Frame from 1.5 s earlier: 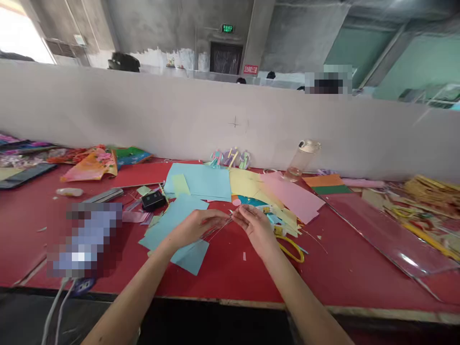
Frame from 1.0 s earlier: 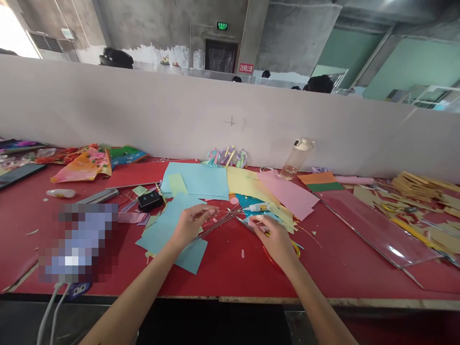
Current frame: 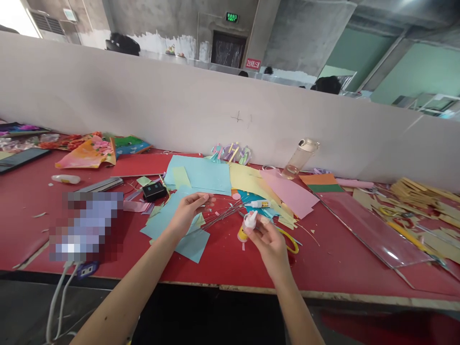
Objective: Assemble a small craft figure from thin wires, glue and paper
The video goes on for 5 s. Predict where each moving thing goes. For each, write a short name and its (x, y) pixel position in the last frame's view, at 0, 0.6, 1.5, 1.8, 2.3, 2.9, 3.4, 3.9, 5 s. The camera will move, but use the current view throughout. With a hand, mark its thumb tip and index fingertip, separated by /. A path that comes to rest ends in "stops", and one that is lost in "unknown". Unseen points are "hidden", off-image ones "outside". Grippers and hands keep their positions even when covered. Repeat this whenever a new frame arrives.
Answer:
small white glue bottle with yellow label: (247, 226) (259, 214) (266, 204) (255, 220) (249, 220) (241, 219) (240, 232) (227, 244) (229, 240)
left hand: (209, 194)/(213, 197) (211, 196)/(214, 200) (214, 198)/(218, 203) (208, 194)/(214, 197) (210, 194)/(214, 198) (209, 193)/(213, 195) (214, 198)/(219, 201) (219, 202)/(223, 204) (227, 230)/(231, 235)
right hand: (249, 227)/(251, 214) (256, 214)/(259, 207) (264, 206)/(265, 200) (255, 219)/(255, 211) unknown

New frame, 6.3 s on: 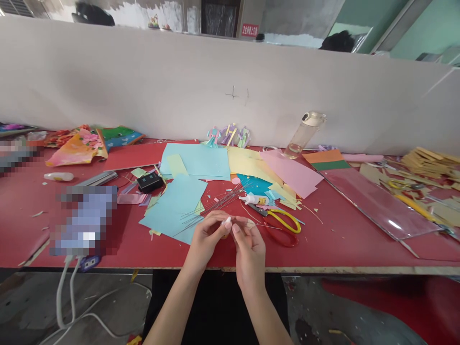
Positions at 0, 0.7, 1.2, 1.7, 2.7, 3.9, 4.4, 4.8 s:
left hand: (231, 222)/(234, 225) (229, 223)/(230, 223) (230, 225)/(230, 224) (227, 225)/(225, 222) stops

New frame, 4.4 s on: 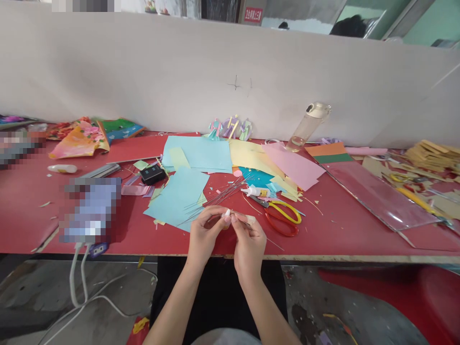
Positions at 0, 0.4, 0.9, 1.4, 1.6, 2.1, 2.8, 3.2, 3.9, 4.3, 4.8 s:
right hand: (234, 216)/(235, 217) (233, 215)/(236, 216) (233, 218)/(231, 217) (233, 219)/(231, 216) (232, 219)/(231, 216) (231, 220)/(231, 217) (230, 221)/(229, 216) (230, 224)/(230, 215) stops

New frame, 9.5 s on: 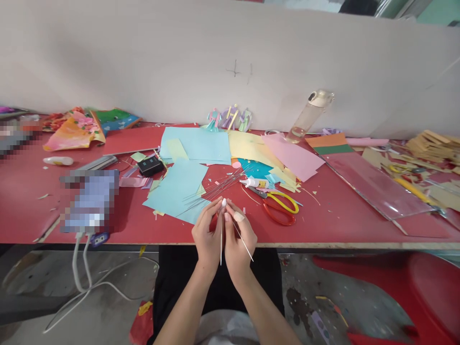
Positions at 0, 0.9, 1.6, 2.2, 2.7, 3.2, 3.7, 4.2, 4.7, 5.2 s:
thin metal wire: (226, 212) (227, 212) (228, 213) (231, 219) (231, 221) stops

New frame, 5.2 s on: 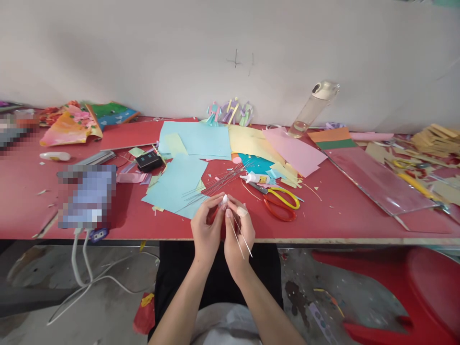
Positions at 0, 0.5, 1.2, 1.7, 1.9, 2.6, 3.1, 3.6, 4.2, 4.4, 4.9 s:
small white glue bottle with yellow label: (224, 203) (225, 203) (225, 203) (226, 203) (226, 202) (226, 212) (224, 243) stops
thin metal wire: (233, 219) (234, 219) (239, 221) (237, 221) (239, 228) (240, 239) (241, 248) hidden hidden hidden (273, 235)
left hand: (224, 206)/(225, 200) (226, 206)/(226, 198) (226, 206)/(229, 196) (226, 205)/(230, 198) (226, 204)/(230, 198) (227, 210)/(234, 209) (235, 225)/(240, 232) (238, 227)/(241, 236) stops
right hand: (229, 212)/(225, 203) (230, 212)/(227, 202) (232, 211)/(230, 202) (234, 213)/(230, 202) (232, 213)/(228, 203) (237, 215)/(231, 206) (241, 238)/(232, 237) (244, 235)/(237, 236) (243, 230)/(240, 224) (245, 229)/(243, 232) (246, 229)/(243, 233)

